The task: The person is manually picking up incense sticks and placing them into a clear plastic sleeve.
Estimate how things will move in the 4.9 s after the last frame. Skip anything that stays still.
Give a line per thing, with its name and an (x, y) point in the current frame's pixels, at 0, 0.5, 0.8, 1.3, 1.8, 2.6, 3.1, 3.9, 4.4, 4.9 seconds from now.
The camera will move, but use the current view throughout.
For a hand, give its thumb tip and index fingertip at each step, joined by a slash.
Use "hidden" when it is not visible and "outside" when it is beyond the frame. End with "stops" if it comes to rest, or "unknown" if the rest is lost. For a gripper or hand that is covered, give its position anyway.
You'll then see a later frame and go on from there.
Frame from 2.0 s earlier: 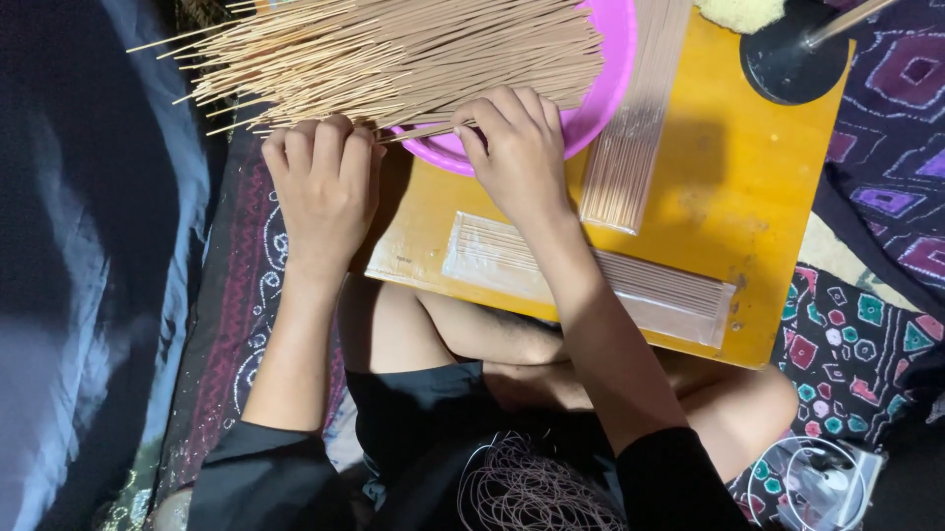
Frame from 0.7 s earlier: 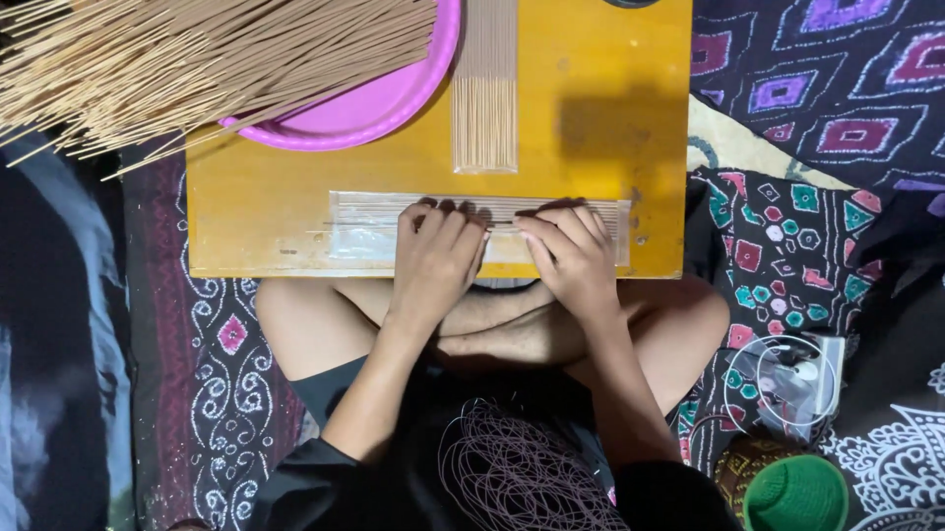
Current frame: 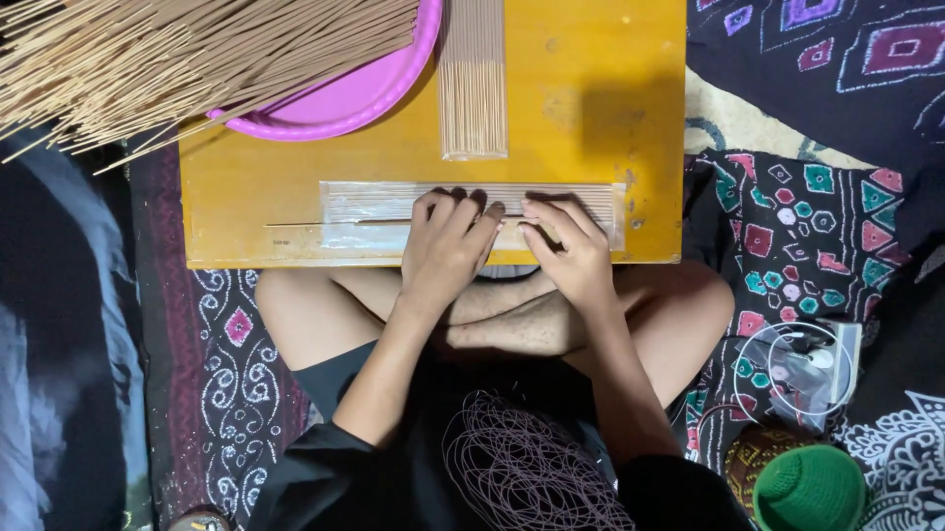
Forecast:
incense stick: (425, 221) (419, 216) (414, 215) (423, 213) (428, 217) (450, 211) (463, 210) (479, 209) (484, 207) (495, 208)
left hand: (499, 216)/(497, 208) (497, 217)/(494, 214) (499, 217)/(490, 214) (498, 215)/(489, 207) (497, 214)/(490, 208) (492, 212)/(480, 198) (496, 212)/(489, 207) (489, 208)/(481, 203) (487, 209)/(478, 194) (490, 210)/(483, 205)

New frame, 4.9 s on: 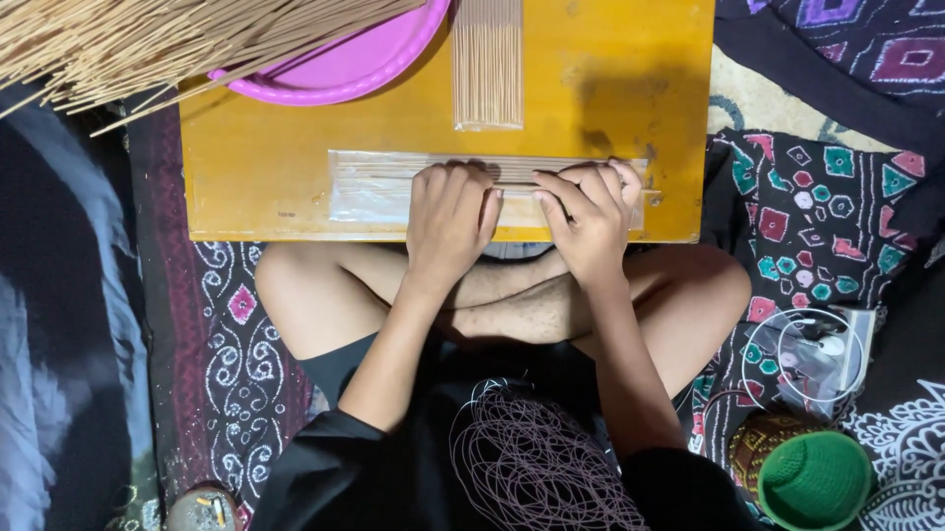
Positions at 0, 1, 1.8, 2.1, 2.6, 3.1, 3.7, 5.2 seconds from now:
clear plastic sleeve of incense sticks: (487, 190) (487, 190) (487, 190) (487, 190) (487, 190) (487, 190) (487, 190) (506, 190)
incense stick: (505, 184) (528, 180) (535, 187) (540, 185) (515, 186) (460, 180) (380, 182) (277, 177)
left hand: (500, 186)/(493, 181) (506, 181)/(497, 170) (472, 179)/(466, 182) (469, 186)/(463, 186) (443, 182)/(437, 186) (425, 178)/(415, 167) (409, 178)/(404, 174) (378, 171)/(374, 168)
right hand: (536, 185)/(534, 177) (537, 183)/(533, 177) (528, 186)/(526, 184) (525, 183)/(518, 182) (504, 185)/(500, 185) (495, 182)/(486, 183) (480, 183)/(469, 176) (481, 195)/(469, 148)

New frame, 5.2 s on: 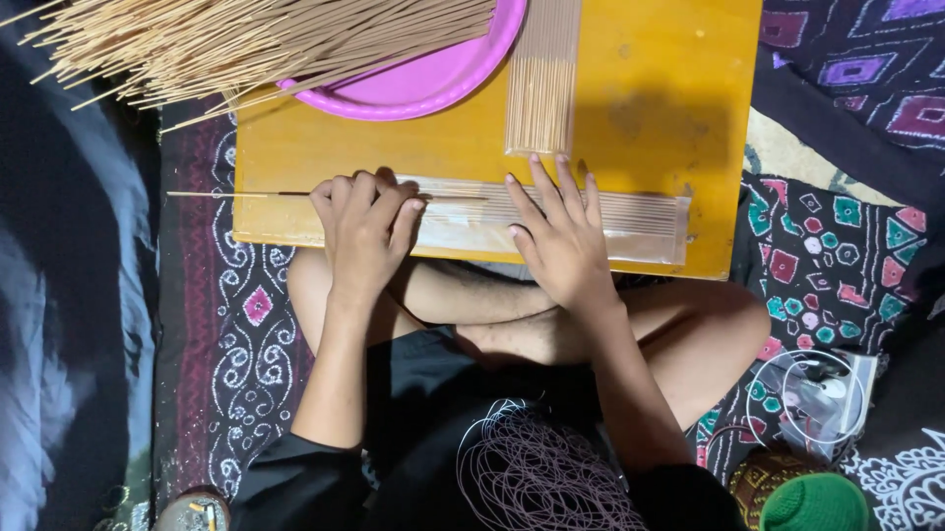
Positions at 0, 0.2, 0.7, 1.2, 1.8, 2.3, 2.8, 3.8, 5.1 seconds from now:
clear plastic sleeve of incense sticks: (540, 221) (575, 225) (624, 218) stops
incense stick: (328, 195) (319, 195) (324, 198) (317, 198) (357, 186) (377, 188) (430, 190) (446, 201) (452, 205)
left hand: (421, 195)/(418, 192) (427, 191)/(409, 195) (420, 190)/(418, 195) (419, 192)/(414, 197) (458, 200)/(454, 203) (420, 197)/(420, 195) (473, 193)/(469, 195) (472, 196)/(455, 196) (483, 203)/(459, 199)
right hand: (515, 224)/(508, 179) (552, 230)/(549, 184) (599, 214)/(598, 170) (598, 213)/(595, 174) (596, 213)/(595, 173) (587, 221)/(591, 183) (585, 222)/(590, 180) (585, 223)/(571, 213) (582, 232)/(567, 212)

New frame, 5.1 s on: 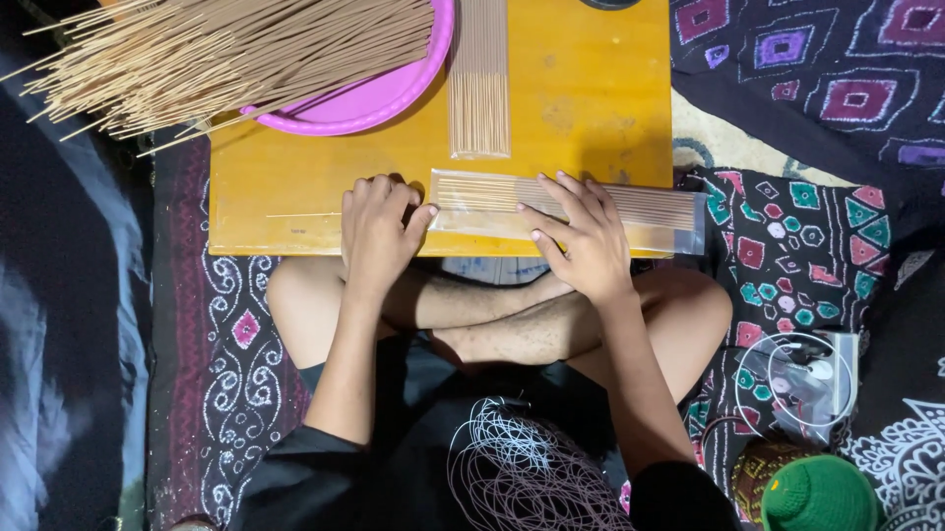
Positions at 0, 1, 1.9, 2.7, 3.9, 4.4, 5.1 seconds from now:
incense stick: (411, 212) (419, 217) (475, 213) (470, 211) (508, 214) (512, 212) (527, 214)
left hand: (439, 209)/(416, 206) (365, 218)/(357, 217) (416, 209)/(408, 209) (402, 204)/(383, 202) (427, 209)/(414, 214) (413, 204)/(406, 193) (409, 197)/(402, 191)
right hand: (533, 228)/(516, 210) (525, 236)/(530, 185) stops

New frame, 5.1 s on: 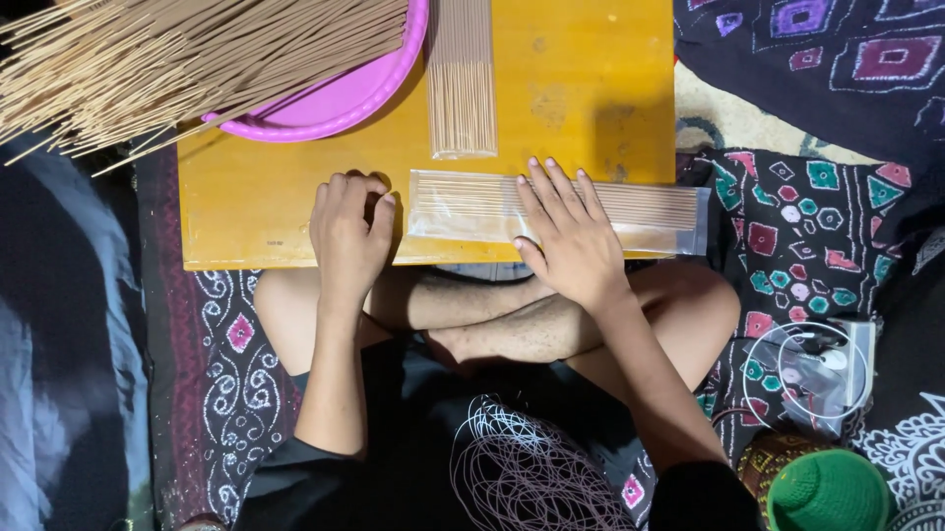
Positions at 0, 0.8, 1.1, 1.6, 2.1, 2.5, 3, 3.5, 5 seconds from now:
incense stick: (517, 212) (540, 212) hidden hidden hidden hidden hidden hidden hidden
left hand: (393, 198)/(385, 192) (414, 203)/(411, 196) (408, 200)/(410, 182) (415, 210)/(425, 192) (416, 212)/(426, 200) (417, 212)/(419, 193) (412, 205)/(413, 187) (412, 197)/(401, 173) (405, 178)/(408, 162)

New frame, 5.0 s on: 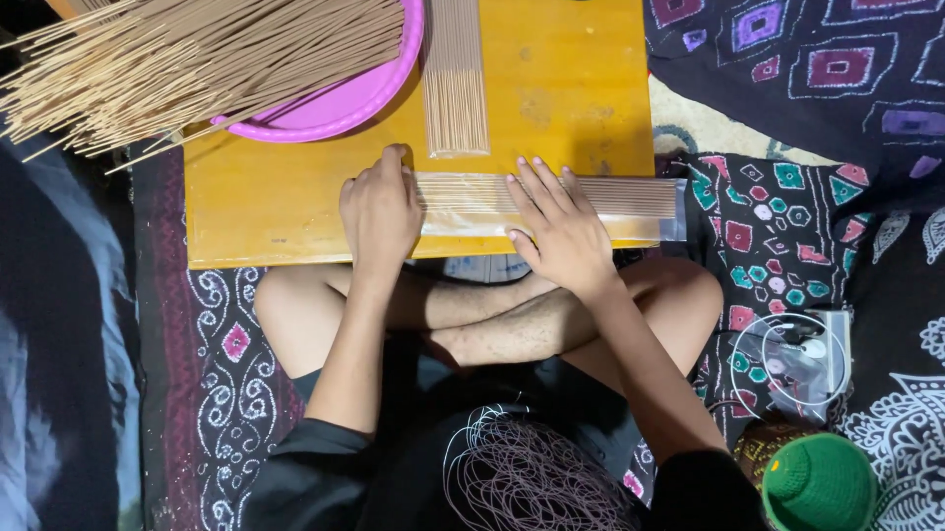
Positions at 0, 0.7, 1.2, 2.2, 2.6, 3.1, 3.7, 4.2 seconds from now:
clear plastic sleeve of incense sticks: (548, 208) (564, 210) (577, 221) (558, 223) (540, 210) stops
incense stick: (251, 115) (251, 115) (261, 117) (302, 180) (422, 243) (468, 250) (472, 232) (540, 252)
left hand: (402, 169)/(404, 155) (422, 175)/(416, 198) (220, 140)/(225, 148) (248, 195)/(245, 199) (416, 240)/(408, 235) (461, 248)/(446, 256) (448, 230)/(431, 241) (478, 240)/(466, 250)
right hand: (510, 228)/(506, 177) (558, 209)/(546, 199) (540, 207)/(529, 204) (411, 221)/(400, 184) (441, 246)/(439, 238) (501, 245)/(499, 243) (525, 235)/(522, 231) (498, 243)/(495, 244)

